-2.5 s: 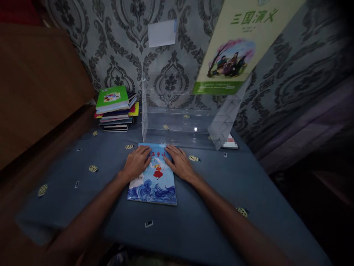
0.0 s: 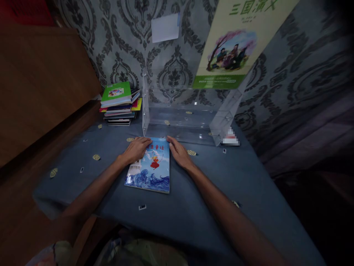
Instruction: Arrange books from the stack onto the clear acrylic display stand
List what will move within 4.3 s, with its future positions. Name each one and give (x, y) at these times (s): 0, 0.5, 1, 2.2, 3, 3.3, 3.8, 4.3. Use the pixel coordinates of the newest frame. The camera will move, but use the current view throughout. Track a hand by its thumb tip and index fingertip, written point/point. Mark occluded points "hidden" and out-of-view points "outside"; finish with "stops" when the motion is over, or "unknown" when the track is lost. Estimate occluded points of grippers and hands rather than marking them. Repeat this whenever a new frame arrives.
blue illustrated fairy tale book: (150, 164) (150, 164) (148, 172) (151, 160) (154, 159) (155, 159) (152, 163) (158, 166)
left hand: (145, 146)/(153, 142) (157, 146)/(162, 142) (159, 154)/(168, 152) (174, 176)/(182, 163) (177, 170)/(179, 164) (176, 169)/(180, 164) (159, 155)/(160, 148) (156, 152)/(153, 148)
right hand: (169, 144)/(165, 137) (171, 142)/(167, 136) (174, 153)/(168, 149) (184, 162)/(177, 159) (190, 158)/(183, 156) (190, 158)/(182, 155) (184, 165)/(178, 161) (180, 153)/(175, 149)

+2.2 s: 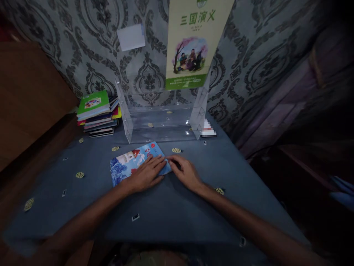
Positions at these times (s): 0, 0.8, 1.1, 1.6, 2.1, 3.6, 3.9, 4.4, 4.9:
blue illustrated fairy tale book: (138, 166) (141, 164) (141, 164) (140, 168) (147, 170) stops
left hand: (162, 177)/(168, 163) (165, 171)/(166, 164) (164, 170)/(167, 164) (145, 159)/(146, 152) (143, 156)/(139, 153) (161, 195)/(165, 186) (161, 189)/(167, 181) (166, 154)/(168, 145) (156, 177)/(160, 163)
right hand: (170, 162)/(163, 160) (174, 156)/(168, 155) (174, 156)/(167, 155) (170, 164)/(164, 161) (165, 153)/(161, 150) (164, 187)/(158, 174) (163, 197)/(160, 169) (164, 197)/(160, 171) (163, 199)/(160, 174)

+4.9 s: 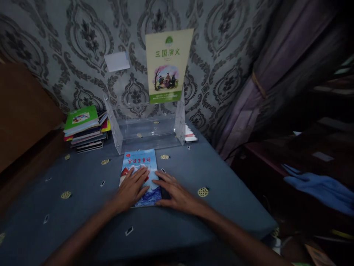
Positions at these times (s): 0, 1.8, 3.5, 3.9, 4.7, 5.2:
blue illustrated fairy tale book: (139, 177) (146, 174) (182, 25) (170, 29) (177, 36) (173, 41)
left hand: (147, 185)/(150, 171) (126, 151)/(134, 154) (159, 64)/(149, 52) (159, 55)/(151, 57) (161, 65)/(153, 56) (159, 60)/(151, 55)
right hand: (156, 206)/(151, 182) (147, 166)/(148, 158) (185, 60)/(184, 56) (181, 50)/(179, 45) unknown

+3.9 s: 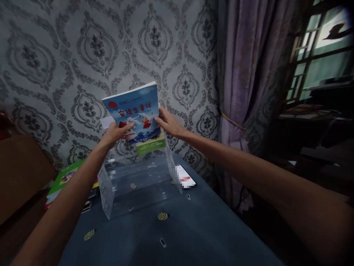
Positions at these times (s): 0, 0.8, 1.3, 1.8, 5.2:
blue illustrated fairy tale book: (136, 116) (142, 118) (142, 118) (146, 128) (145, 127)
left hand: (136, 124)/(132, 123) (139, 129)/(134, 122) (138, 124)/(133, 120) (141, 126)/(138, 124) (112, 253)/(135, 251)

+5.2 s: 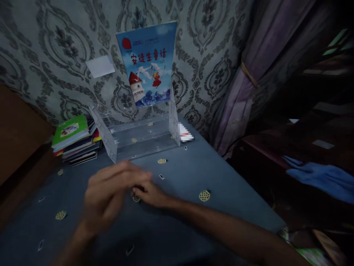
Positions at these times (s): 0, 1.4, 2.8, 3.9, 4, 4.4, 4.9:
bright green book: (70, 130) (69, 130) (65, 138) (91, 194) (91, 197) (94, 210) (114, 215)
left hand: (129, 180)/(151, 178) (92, 130)/(83, 130) (75, 141)/(70, 134) (91, 167)/(91, 164) (91, 169)/(91, 165) (93, 179)/(93, 173) (110, 181)/(108, 175)

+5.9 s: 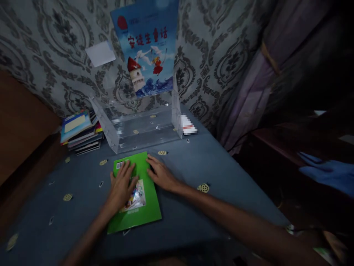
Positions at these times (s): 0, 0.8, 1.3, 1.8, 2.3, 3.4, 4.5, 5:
bright green book: (133, 192) (134, 184) (134, 185) (134, 185) (133, 185) (131, 187) stops
left hand: (135, 177)/(134, 165) (139, 220)/(141, 188) (133, 168)/(130, 156) (147, 161)/(148, 151) (147, 160)/(149, 152) (148, 153)/(151, 151) (142, 151)/(145, 146) (143, 217)/(149, 182)
right hand: (147, 170)/(142, 160) (148, 169)/(143, 162) (153, 162)/(150, 155) (158, 156)/(157, 150) (152, 157)/(144, 150) (158, 156)/(150, 146) (156, 157)/(145, 149) (156, 160)/(147, 157)

